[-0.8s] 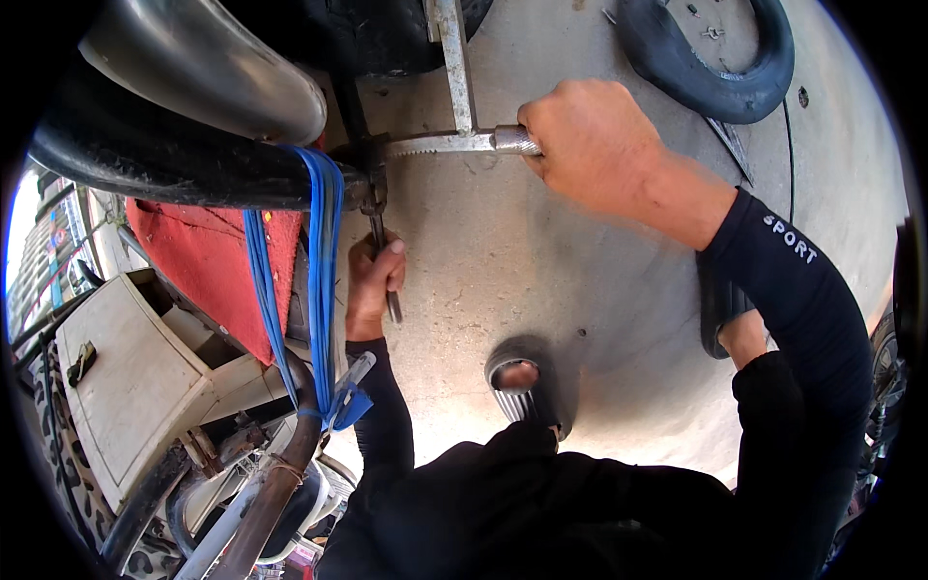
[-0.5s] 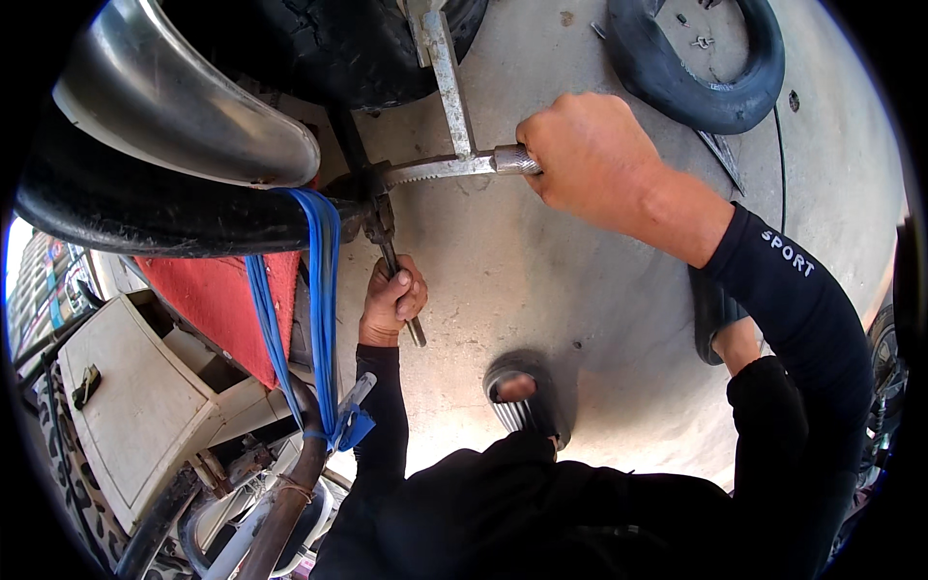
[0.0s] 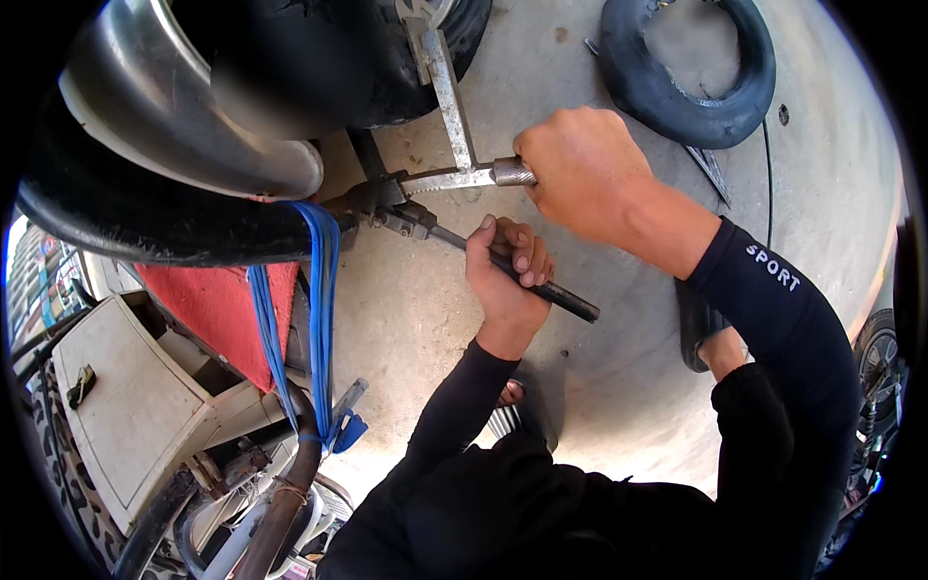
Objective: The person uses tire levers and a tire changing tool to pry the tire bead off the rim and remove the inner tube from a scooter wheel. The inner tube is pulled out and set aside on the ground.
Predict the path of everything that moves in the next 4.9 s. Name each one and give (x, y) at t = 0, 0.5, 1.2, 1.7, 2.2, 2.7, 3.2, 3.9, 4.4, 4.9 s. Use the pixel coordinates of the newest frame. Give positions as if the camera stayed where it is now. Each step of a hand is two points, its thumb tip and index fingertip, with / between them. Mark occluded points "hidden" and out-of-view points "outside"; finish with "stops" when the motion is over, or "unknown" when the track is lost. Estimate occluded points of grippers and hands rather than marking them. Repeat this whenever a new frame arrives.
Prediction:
metal ratchet tire bead breaker tool: (386, 196) (388, 199) (401, 195) (408, 207) (417, 195) (419, 214) (445, 211) (492, 193) (463, 193) (442, 190)
left hand: (492, 211)/(511, 242) (441, 299)/(431, 322) (536, 228)/(546, 265) (486, 295)/(468, 328) (576, 197)/(581, 240) (484, 322)/(456, 349) (601, 279)/(589, 334) (652, 229)/(644, 271) (593, 244)/(581, 281) (552, 255)/(548, 290)
right hand: (557, 182)/(553, 175) (567, 162)/(562, 157) (570, 165)/(565, 159) (584, 159)/(576, 153) (574, 165)/(570, 156) (570, 164)/(578, 150) (600, 146)/(608, 128) (645, 161)/(651, 91) (643, 310)/(653, 270) (573, 139)/(571, 124)

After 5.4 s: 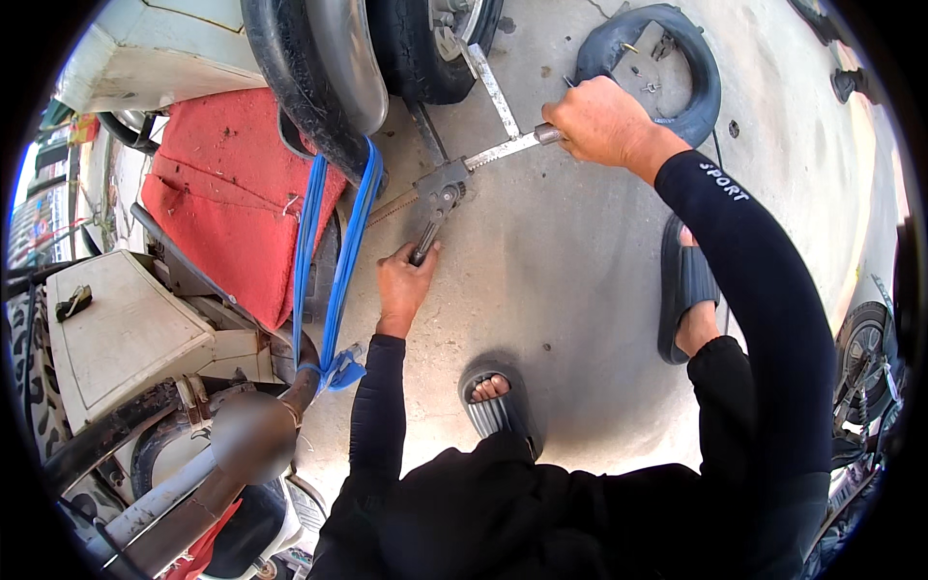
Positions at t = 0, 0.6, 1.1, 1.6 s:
metal ratchet tire bead breaker tool: (444, 184) (440, 260) (414, 235) (414, 235)
black rubber inner tube: (682, 122) (682, 122) (682, 122) (770, 31)
left hand: (435, 256)/(419, 270) (435, 332)/(426, 329) (416, 408)/(422, 386) (628, 536)/(629, 513)
right hand: (566, 131)/(570, 130) (548, 297)/(555, 272) (703, 195)/(703, 179) (763, 72)/(755, 57)

